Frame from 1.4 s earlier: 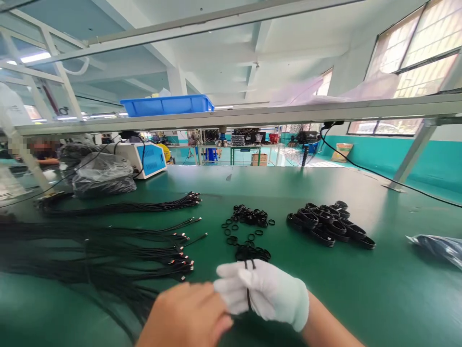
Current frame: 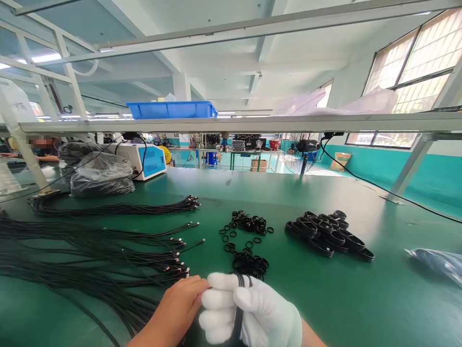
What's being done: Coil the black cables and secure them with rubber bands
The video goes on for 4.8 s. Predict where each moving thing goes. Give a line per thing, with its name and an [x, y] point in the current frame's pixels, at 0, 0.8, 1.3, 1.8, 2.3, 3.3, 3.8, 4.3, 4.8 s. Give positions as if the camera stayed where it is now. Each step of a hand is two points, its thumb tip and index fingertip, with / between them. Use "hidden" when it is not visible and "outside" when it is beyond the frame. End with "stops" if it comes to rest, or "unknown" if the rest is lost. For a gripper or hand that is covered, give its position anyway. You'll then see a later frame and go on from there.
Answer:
black USB cable: [239, 310] [226, 326] [239, 286] [224, 334] [233, 325] [238, 340] [234, 344] [223, 334] [222, 314]
left hand: [206, 291]/[212, 306] [222, 313]/[217, 311] [208, 313]/[214, 324] [217, 317]/[212, 312] [226, 303]/[221, 302] unknown
right hand: [244, 298]/[223, 287] outside [237, 263]/[228, 255] [211, 337]/[199, 343] [229, 327]/[207, 344] outside unknown

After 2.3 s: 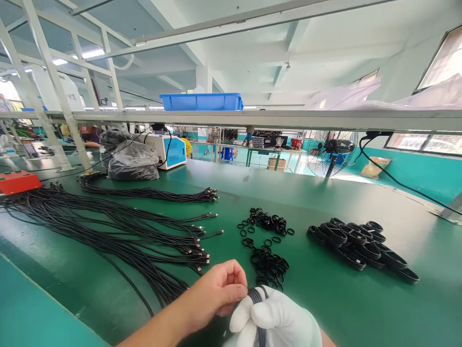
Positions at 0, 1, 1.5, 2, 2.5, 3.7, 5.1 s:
black USB cable: [258, 310] [268, 325] [264, 328] [250, 316] [248, 298] [241, 308] [252, 294]
right hand: [255, 311]/[233, 321] [264, 338]/[243, 334] unknown

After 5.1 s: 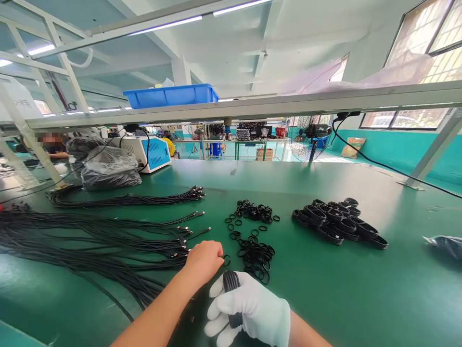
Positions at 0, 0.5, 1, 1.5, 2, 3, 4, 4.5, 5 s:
black USB cable: [233, 292] [235, 286] [253, 259] [246, 263] [237, 275] [231, 278] [238, 280] [222, 273] [223, 284]
black rubber band: [226, 260] [226, 263] [226, 267] [227, 272] [221, 296] [220, 282] hidden hidden hidden
left hand: [220, 253]/[219, 253] [210, 261]/[213, 267] [225, 268]/[228, 266] [225, 269]/[224, 278] [214, 298]/[215, 294] [216, 286]/[217, 303] [219, 277]/[221, 260] [224, 261]/[223, 256] [224, 277]/[218, 287]
right hand: [218, 312]/[214, 298] [220, 286]/[227, 282] [239, 249]/[245, 248] [236, 271]/[237, 262] [222, 291]/[221, 267] [227, 309]/[224, 281] [233, 312]/[219, 276] [216, 283]/[211, 271] [214, 302]/[213, 282]

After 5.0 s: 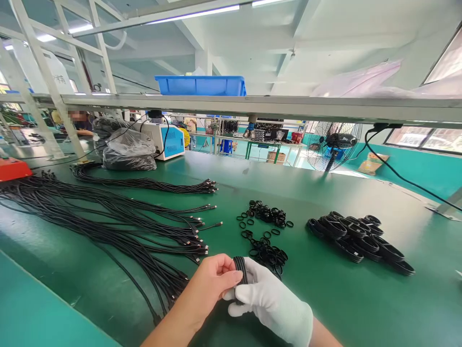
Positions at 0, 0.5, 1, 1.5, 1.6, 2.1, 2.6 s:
left hand: [242, 270]/[235, 279] [222, 269]/[237, 264] [223, 264]/[234, 257] [231, 276]/[234, 284] [230, 275]/[233, 283] [229, 277]/[233, 281] [233, 265]/[236, 258]
right hand: [234, 293]/[229, 273] [232, 306]/[223, 274] [234, 299]/[224, 269] [242, 293]/[231, 274] [243, 288]/[231, 273] [246, 288]/[233, 273] [242, 288]/[225, 278]

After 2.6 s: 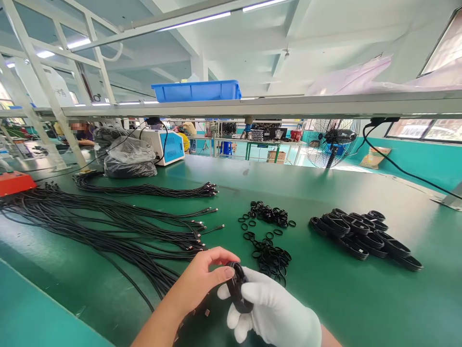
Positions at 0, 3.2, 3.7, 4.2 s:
left hand: [235, 268]/[239, 261] [234, 316]/[237, 319] [166, 237]/[164, 231] [188, 273]/[198, 279]
right hand: [245, 291]/[228, 281] [262, 253]/[263, 235] unknown

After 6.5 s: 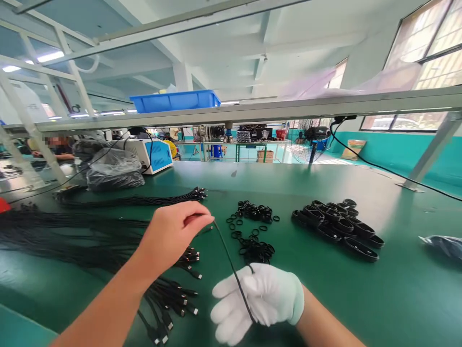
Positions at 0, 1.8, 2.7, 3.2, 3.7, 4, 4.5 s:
black USB cable: [235, 273] [246, 270] [240, 274] [236, 295] [241, 271] [232, 289] [232, 303]
right hand: [245, 283]/[216, 294] [243, 261]/[229, 256] [232, 272]/[219, 262] [234, 286]/[214, 279] [236, 253]/[228, 245] [220, 276]/[215, 279] [218, 288]/[207, 305]

